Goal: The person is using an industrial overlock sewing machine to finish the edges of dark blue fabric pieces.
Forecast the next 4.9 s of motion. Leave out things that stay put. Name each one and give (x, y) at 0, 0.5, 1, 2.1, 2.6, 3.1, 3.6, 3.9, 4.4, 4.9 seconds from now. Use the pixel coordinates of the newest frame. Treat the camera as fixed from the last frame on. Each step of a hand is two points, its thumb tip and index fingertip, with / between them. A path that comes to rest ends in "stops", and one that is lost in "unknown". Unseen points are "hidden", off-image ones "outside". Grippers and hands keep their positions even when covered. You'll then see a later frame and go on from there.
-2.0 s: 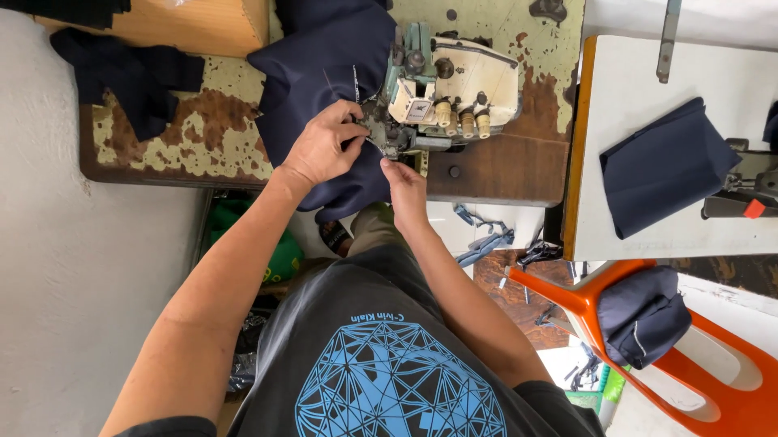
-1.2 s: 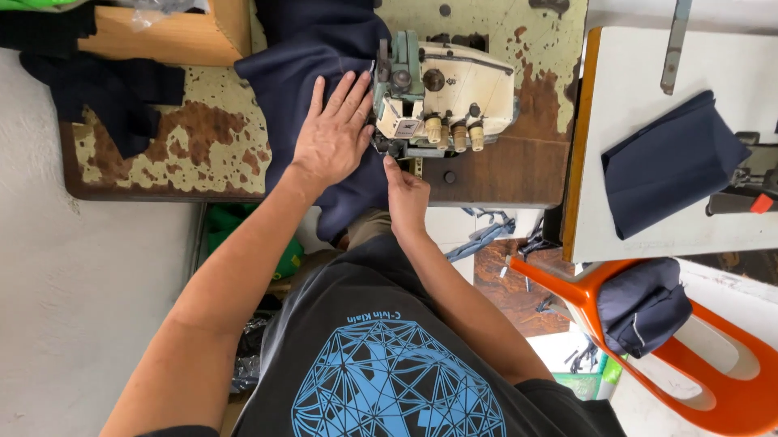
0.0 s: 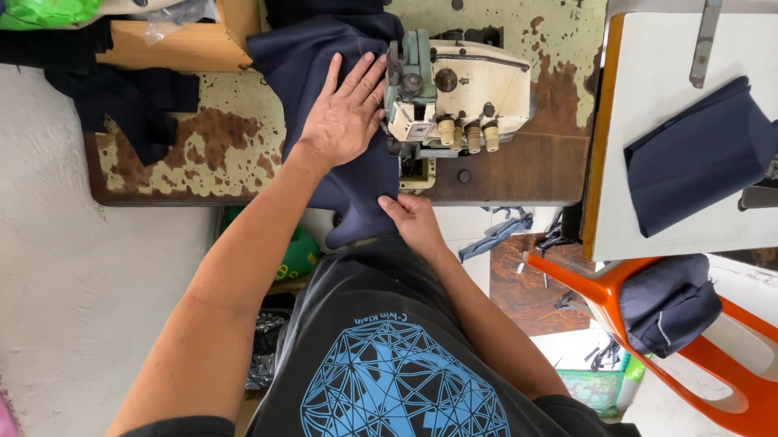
long dark navy fabric panel: (331, 109) (333, 123) (334, 114) (337, 106) (336, 101) (335, 96) (333, 88) (327, 80) (338, 73) (342, 81)
left hand: (384, 112)/(390, 76) (379, 183)/(377, 147) (383, 152)/(378, 112) (280, 172)/(282, 173) (274, 153)/(276, 163) (268, 112)/(272, 125) (256, 69)/(257, 85) (247, 35)/(244, 52) (371, 190)/(375, 163) (380, 189)/(380, 160)
right hand: (383, 199)/(409, 217) (382, 231)/(384, 246) (385, 216)/(388, 235) (383, 201)/(386, 223) (388, 193)/(388, 214) (389, 188)/(386, 207) (384, 188)/(409, 207) (386, 186)/(410, 206) (391, 186)/(384, 200) (392, 188)/(384, 197)

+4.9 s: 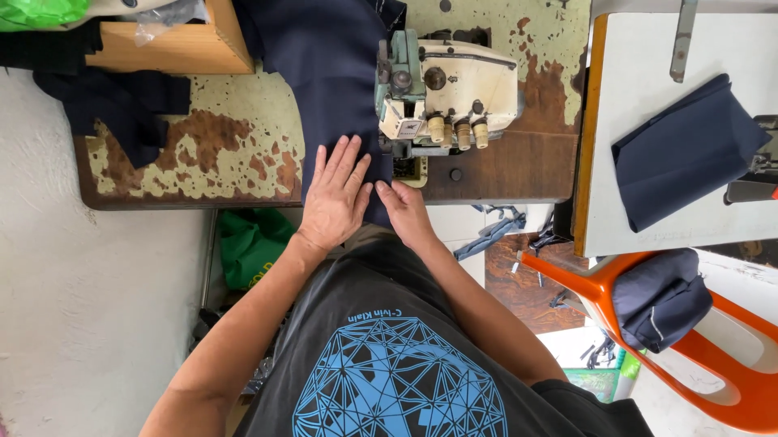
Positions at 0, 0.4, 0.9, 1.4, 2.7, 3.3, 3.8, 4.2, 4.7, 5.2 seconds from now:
long dark navy fabric panel: (333, 79) (336, 81) (333, 79) (332, 77) (331, 54) (319, 59) (314, 59) (320, 57) (319, 71) (321, 63)
left hand: (373, 185)/(372, 156) (378, 198)/(374, 170) (375, 179)/(370, 147) (381, 179)/(376, 148) (376, 118)/(365, 79) (345, 179)/(317, 147) (363, 164)/(364, 135) (387, 190)/(388, 159) (387, 196)/(382, 165) (380, 187)/(382, 155)
right hand: (385, 186)/(377, 195) (385, 181)/(379, 195) (385, 182)/(377, 190) (384, 179)/(373, 185) (390, 182)/(382, 184) (352, 190)/(344, 194) (362, 211)/(361, 214) (384, 230)/(383, 235) (388, 227)/(386, 238) (384, 222)/(381, 239)

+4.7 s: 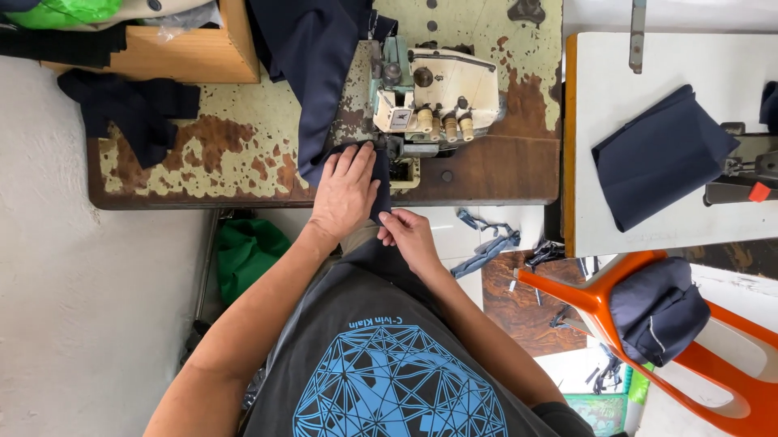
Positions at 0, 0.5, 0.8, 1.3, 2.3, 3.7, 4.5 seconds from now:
long dark navy fabric panel: (316, 67) (318, 61) (317, 61) (307, 64) (321, 49) (348, 226) (361, 234)
left hand: (378, 182)/(373, 151) (371, 174)/(373, 143) (370, 160)/(371, 128) (368, 124)/(369, 89) (296, 32)/outside (360, 162)/(361, 133) (382, 183)/(378, 156)
right hand: (380, 214)/(378, 225) (376, 209)/(374, 225) (378, 195)/(375, 211) (374, 158)/(371, 177) (366, 171)/(357, 173) (353, 212)/(352, 215) (382, 225)/(384, 234)

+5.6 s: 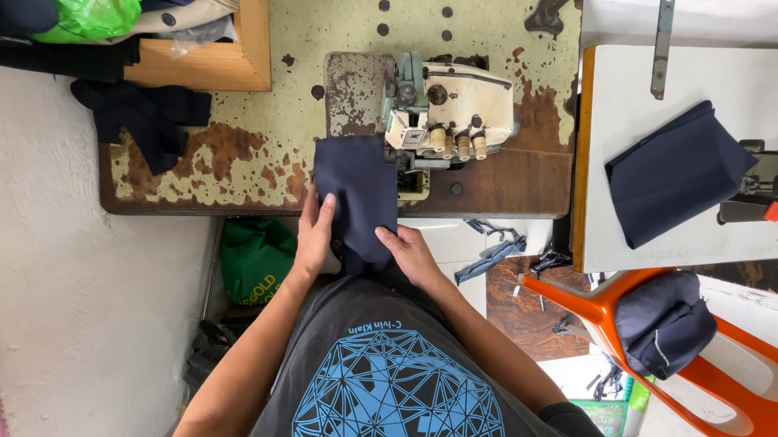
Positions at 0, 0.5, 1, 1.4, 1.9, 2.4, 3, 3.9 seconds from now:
long dark navy fabric panel: (359, 212) (355, 197) (354, 174) (356, 170) (351, 188) (349, 164) (346, 150) (345, 131)
left hand: (340, 192)/(326, 181) (329, 192)/(324, 212) (331, 168)/(324, 183) (343, 218)/(339, 227) (340, 258)/(329, 265) (319, 226)/(313, 254) (313, 182)/(308, 216) (331, 139)/(319, 154)
right hand: (381, 231)/(380, 246) (380, 222)/(379, 238) (382, 212)/(380, 227) (377, 221)/(378, 235) (382, 245)/(380, 258) (381, 232)/(381, 251) (381, 213)/(382, 235) (385, 191)/(379, 204)

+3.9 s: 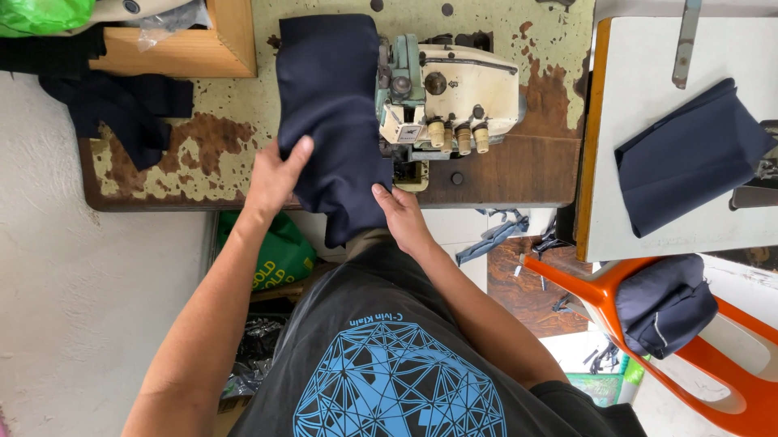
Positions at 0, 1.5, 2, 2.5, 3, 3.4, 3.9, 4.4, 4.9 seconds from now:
long dark navy fabric panel: (333, 127) (334, 137) (325, 130) (323, 114) (320, 108) (321, 106) (313, 106) (281, 135) (292, 147)
left hand: (317, 140)/(306, 154) (321, 217)/(317, 223) (318, 196)/(308, 192) (314, 173)/(300, 175) (311, 149)/(295, 155) (308, 134)/(292, 141) (305, 130)/(290, 145) (311, 186)/(319, 170) (373, 197)/(377, 174)
right hand: (379, 188)/(373, 201) (378, 220)/(376, 238) (368, 207)/(367, 224) (367, 183)/(366, 204) (366, 159)/(359, 187) (365, 149)/(359, 181) (351, 170)/(362, 191) (350, 198)/(356, 200) (381, 218)/(386, 213)

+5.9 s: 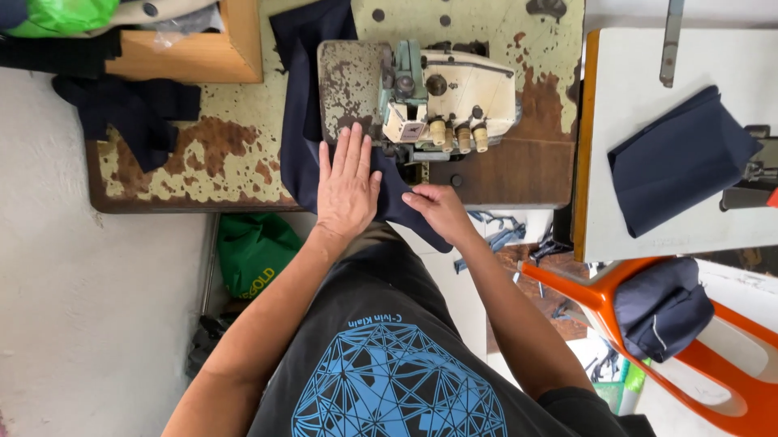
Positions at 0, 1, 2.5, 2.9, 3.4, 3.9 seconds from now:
long dark navy fabric panel: (306, 146) (325, 123) (337, 93) (340, 82) (337, 61) (339, 50)
left hand: (379, 168)/(369, 132) (386, 142)/(387, 99) (387, 157)/(377, 108) (385, 126)/(379, 78) (381, 99)/(375, 50) (381, 79)/(374, 30)
right hand: (405, 196)/(407, 201) (400, 180)/(397, 181) (394, 193)/(388, 198) (390, 177)/(384, 187) (391, 157)/(383, 180) (390, 154)/(383, 179)

